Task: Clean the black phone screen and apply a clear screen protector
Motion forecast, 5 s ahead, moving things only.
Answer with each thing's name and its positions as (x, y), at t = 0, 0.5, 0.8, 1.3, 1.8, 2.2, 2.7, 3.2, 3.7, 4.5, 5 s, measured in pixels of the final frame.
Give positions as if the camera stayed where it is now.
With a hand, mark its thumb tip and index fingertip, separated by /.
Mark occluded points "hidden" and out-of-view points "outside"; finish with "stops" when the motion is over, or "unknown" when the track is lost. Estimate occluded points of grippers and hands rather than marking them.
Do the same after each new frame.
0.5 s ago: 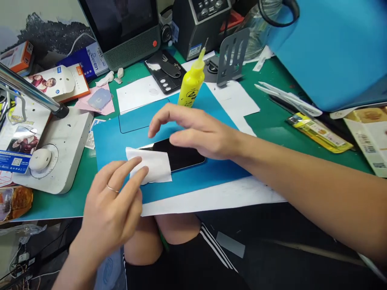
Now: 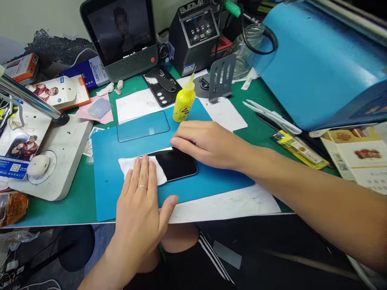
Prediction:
white cleaning cloth: (143, 170) (147, 166) (142, 175) (145, 176) (158, 174) (169, 173) (188, 166) (183, 167) (176, 173) (173, 174) (178, 162)
left hand: (172, 193)/(155, 161) (171, 188)/(154, 159) (162, 195)/(153, 164) (169, 200)/(156, 166) (187, 199)/(169, 163) (200, 202)/(178, 161) (233, 197)/(195, 156) (241, 204)/(195, 159) (224, 201)/(189, 162) (218, 194)/(188, 160) (226, 192)/(186, 155)
right hand: (172, 139)/(182, 150) (167, 139)/(182, 150) (165, 140)/(179, 151) (166, 135)/(187, 148) (165, 140)/(175, 150) (171, 134)/(170, 147) (177, 131)/(174, 147) (177, 131)/(176, 148) (184, 118)/(171, 140) (187, 113)/(167, 130) (192, 115)/(169, 139)

